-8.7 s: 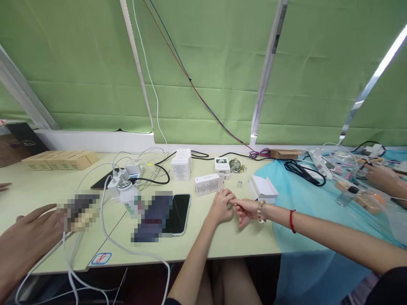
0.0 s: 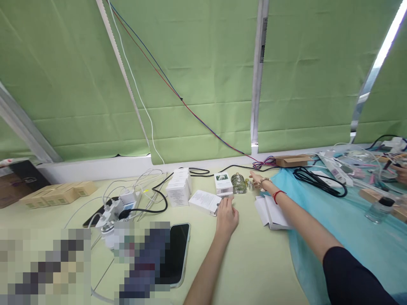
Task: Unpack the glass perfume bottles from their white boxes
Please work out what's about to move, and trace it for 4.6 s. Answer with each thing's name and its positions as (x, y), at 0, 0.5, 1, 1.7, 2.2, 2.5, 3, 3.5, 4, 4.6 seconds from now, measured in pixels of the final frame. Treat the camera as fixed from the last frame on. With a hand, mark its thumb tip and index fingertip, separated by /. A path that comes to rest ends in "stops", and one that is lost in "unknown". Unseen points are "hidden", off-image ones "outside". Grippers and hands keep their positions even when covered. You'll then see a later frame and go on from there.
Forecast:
white printed perfume box: (205, 202) (205, 202) (205, 202) (205, 202) (205, 202) (205, 202) (205, 202) (205, 202) (205, 199) (221, 204)
left hand: (232, 209)/(234, 198) (232, 210)/(234, 199) (231, 209)/(234, 199) (232, 209)/(234, 199) (232, 209)/(234, 199) (232, 210)/(235, 200) (232, 210)/(235, 200) (232, 210)/(235, 205) (215, 212)/(209, 198) (216, 200)/(214, 196)

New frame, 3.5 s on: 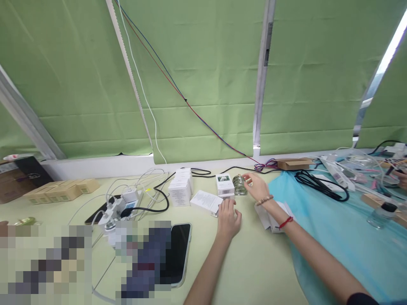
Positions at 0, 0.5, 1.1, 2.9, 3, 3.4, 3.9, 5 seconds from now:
white printed perfume box: (206, 202) (206, 200) (223, 205) (210, 196) (214, 195) (221, 199) (224, 204) (220, 179)
white cardboard box insert: hidden hidden hidden (273, 168) (273, 174) (283, 203) (279, 212) (279, 212)
left hand: (233, 211)/(236, 207) (216, 213)/(211, 199) (218, 201)/(216, 197) (218, 201)/(205, 193) (220, 200)/(214, 198) (219, 199)/(219, 200) (215, 198)/(220, 200) (210, 201)/(221, 210)
right hand: (246, 183)/(241, 178) (237, 198)/(233, 195) (230, 205)/(233, 184) (289, 170)/(283, 171) (289, 169)/(288, 170) (280, 181)/(283, 179) (252, 204)/(246, 183) (228, 190)/(219, 181)

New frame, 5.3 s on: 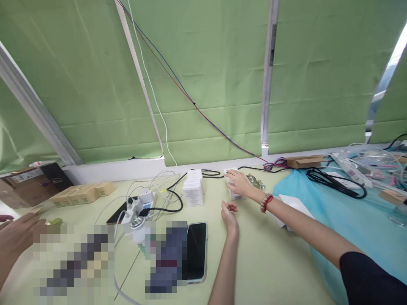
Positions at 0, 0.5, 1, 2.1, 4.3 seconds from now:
white printed perfume box: (193, 196) (193, 196) (193, 196) (193, 196) (208, 196)
left hand: (223, 199)/(235, 207) (224, 203)/(236, 207) (223, 201)/(235, 207) (224, 201)/(235, 207) (243, 210)/(239, 214)
right hand: (230, 183)/(225, 175) (229, 181)/(228, 175) (229, 189)/(233, 171) (229, 187)/(235, 173) (210, 198)/(211, 194)

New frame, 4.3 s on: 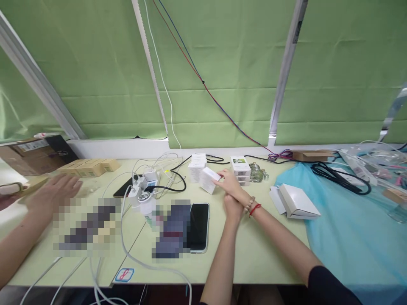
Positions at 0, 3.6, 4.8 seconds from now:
white printed perfume box: (209, 180) (228, 194) (230, 186)
left hand: (243, 195)/(239, 198) (257, 243)/(256, 233) (227, 188)/(223, 177)
right hand: (212, 181)/(213, 178) (231, 186)/(228, 182) (235, 188)/(233, 183)

